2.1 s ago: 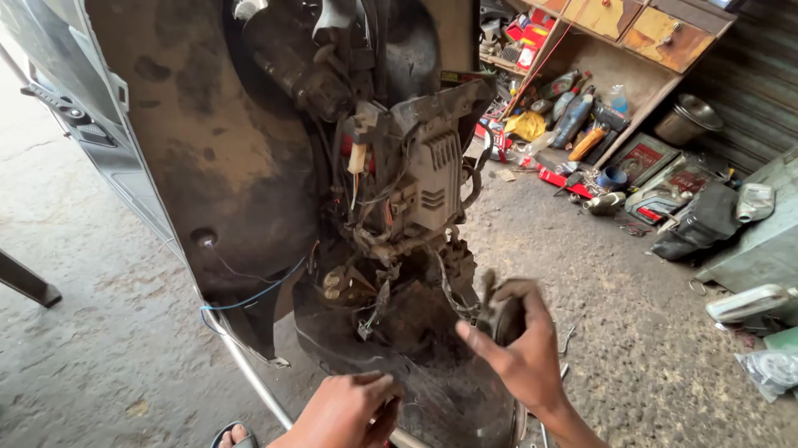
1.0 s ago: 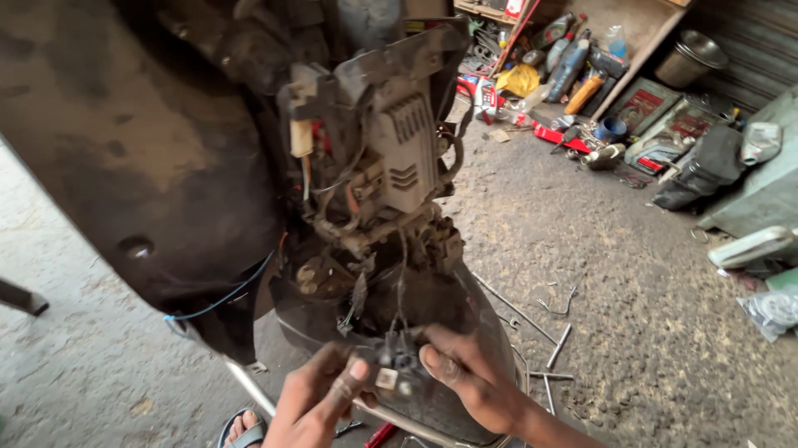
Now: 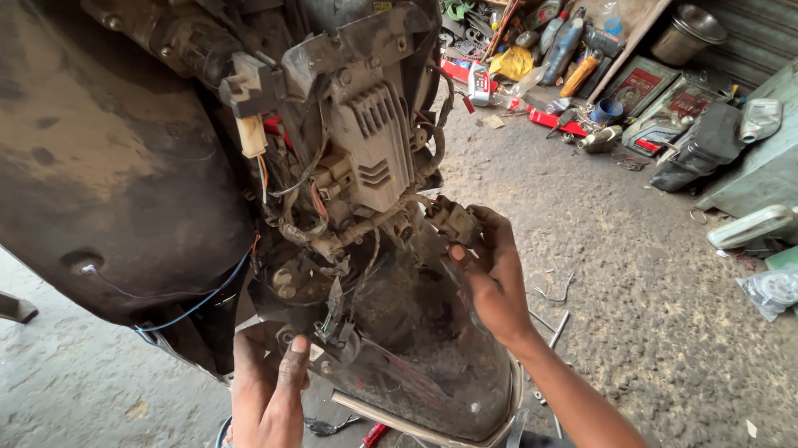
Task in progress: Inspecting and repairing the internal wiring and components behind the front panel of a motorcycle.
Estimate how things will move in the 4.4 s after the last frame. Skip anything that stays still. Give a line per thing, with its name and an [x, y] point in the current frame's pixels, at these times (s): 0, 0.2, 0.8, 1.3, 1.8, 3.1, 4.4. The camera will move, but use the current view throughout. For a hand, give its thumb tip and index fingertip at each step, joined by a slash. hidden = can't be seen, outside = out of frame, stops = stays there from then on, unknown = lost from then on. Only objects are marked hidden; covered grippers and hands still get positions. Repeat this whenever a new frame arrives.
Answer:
dusty grey relay box: [453, 221] [442, 232] [483, 208] [493, 210] [475, 247] [394, 308] [411, 305]
left hand: [300, 341]/[286, 333] [305, 341]/[284, 319] [322, 354]/[289, 312] [320, 362]/[286, 305] [318, 373]/[288, 319] [401, 351]/[381, 320] [432, 353]/[395, 317]
right hand: [453, 247]/[468, 212] [442, 253]/[450, 217] [480, 244]/[485, 200] [494, 248]/[532, 205] [480, 288]/[507, 277] [507, 229]/[516, 220] [474, 277]/[472, 273]

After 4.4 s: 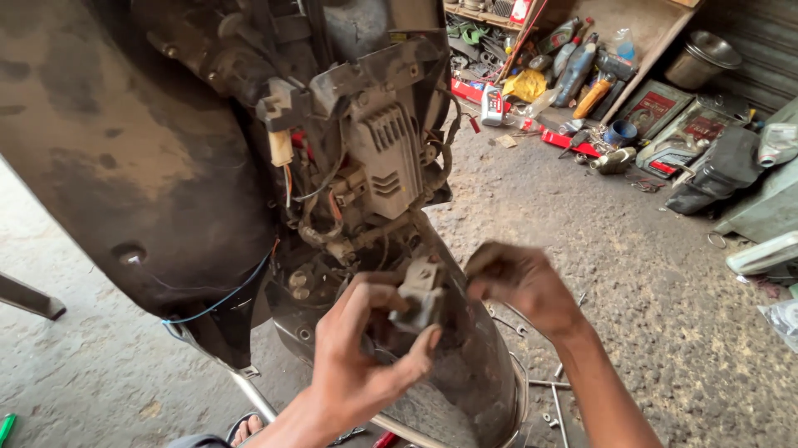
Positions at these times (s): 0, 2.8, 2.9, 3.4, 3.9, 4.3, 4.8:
dusty grey relay box: [419, 294] [400, 237] stops
small wire connector on black cable: hidden [427, 281] [427, 282] [433, 276] [431, 282] [427, 285] [436, 295]
right hand: [480, 277]/[477, 273] [410, 287]/[423, 265] [410, 287]/[422, 265] [415, 277]/[424, 256] [414, 276]/[419, 261] [416, 277]/[413, 264] [424, 287]/[419, 274]

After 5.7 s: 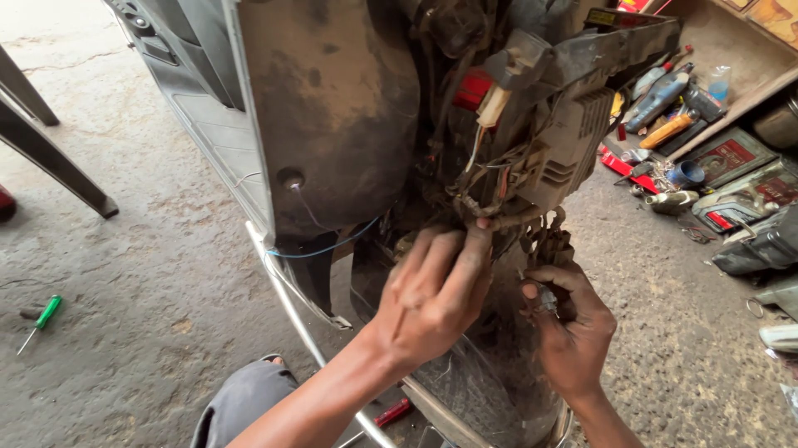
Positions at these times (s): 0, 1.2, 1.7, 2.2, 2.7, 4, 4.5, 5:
left hand: [482, 258]/[482, 216] [481, 249]/[480, 237] [484, 254]/[475, 243] [495, 262]/[480, 239] [492, 261]/[479, 234] [445, 243]/[460, 202] [443, 247]/[465, 208] [449, 252]/[462, 209]

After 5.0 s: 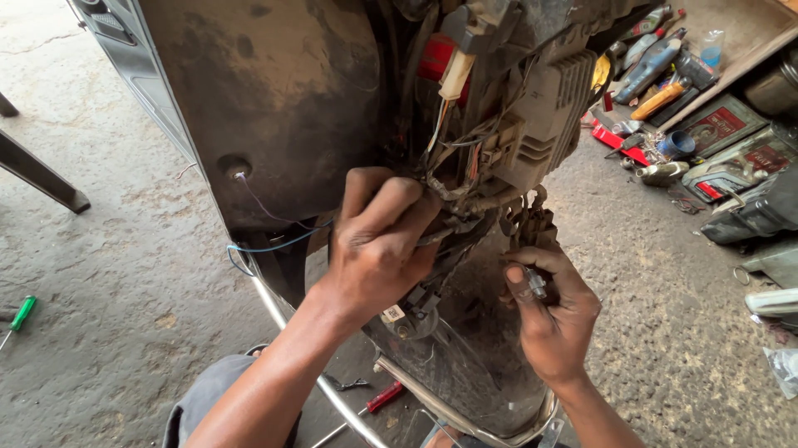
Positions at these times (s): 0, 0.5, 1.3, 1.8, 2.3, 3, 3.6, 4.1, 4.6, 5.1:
small wire connector on black cable: [536, 283] [606, 272] [551, 301] [541, 296] hidden hidden hidden hidden [482, 256] hidden
left hand: [429, 240]/[439, 194] [444, 334]/[446, 266] [436, 241]/[432, 184] [430, 252]/[429, 190] [410, 290]/[428, 193] [411, 291]/[432, 187] [391, 282]/[404, 183] [387, 283]/[401, 181] [420, 267]/[413, 169] [415, 245]/[433, 192]
right hand: [511, 271]/[513, 260] [579, 256]/[573, 253] [522, 286]/[526, 276] [511, 277]/[514, 269] [472, 271]/[471, 262] [479, 269]/[482, 259] [475, 269]/[478, 262] [475, 260]/[481, 262] [467, 261]/[469, 242] [470, 264]/[477, 265]

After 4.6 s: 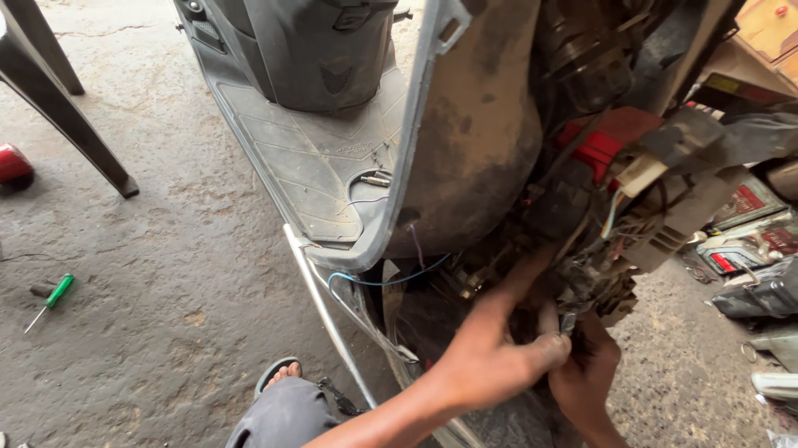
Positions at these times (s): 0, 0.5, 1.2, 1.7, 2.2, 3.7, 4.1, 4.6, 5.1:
small wire connector on black cable: [567, 324] hidden hidden [607, 369] hidden hidden hidden hidden hidden
left hand: [554, 343]/[550, 241] [539, 315]/[548, 260] [536, 309]/[550, 261] [514, 360]/[522, 322] outside/[525, 439] outside/[526, 443] outside/[532, 447] [535, 438]/[525, 429] [521, 419]/[535, 391]
right hand: [551, 325]/[554, 306] [550, 328]/[557, 329] [547, 331]/[550, 323] [573, 347]/[572, 330] [584, 355]/[601, 332] [537, 350]/[540, 339] [538, 352]/[540, 340] [543, 365]/[546, 351] [559, 375]/[559, 358]

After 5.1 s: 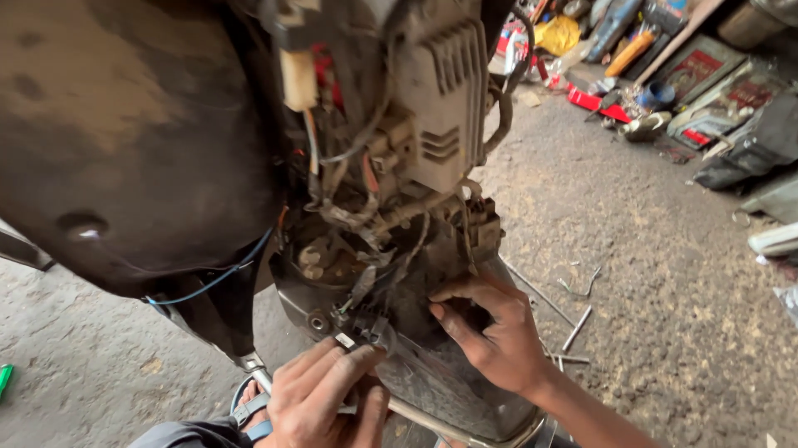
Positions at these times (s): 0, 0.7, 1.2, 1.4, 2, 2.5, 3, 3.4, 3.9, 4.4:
round black horn with metal bracket: [363, 340] [381, 323] [366, 322] [362, 328] [397, 357] [376, 361] [391, 355] [392, 352] [390, 353] [398, 355]
left hand: [375, 379]/[377, 346] [379, 352]/[376, 325] [339, 330]/[307, 298] [350, 337]/[319, 299] [400, 398]/[374, 336] [363, 381]/[333, 320] [332, 347]/[334, 321] [339, 334]/[352, 326] [363, 338]/[359, 317] [374, 339]/[375, 326]
right hand: [441, 314]/[439, 297] [440, 302]/[439, 285] [438, 304]/[432, 281] [434, 304]/[431, 282] [439, 305]/[427, 280] [438, 307]/[428, 283] [429, 313]/[426, 290] [427, 310]/[425, 289] [426, 308]/[428, 292] [420, 333]/[421, 333]

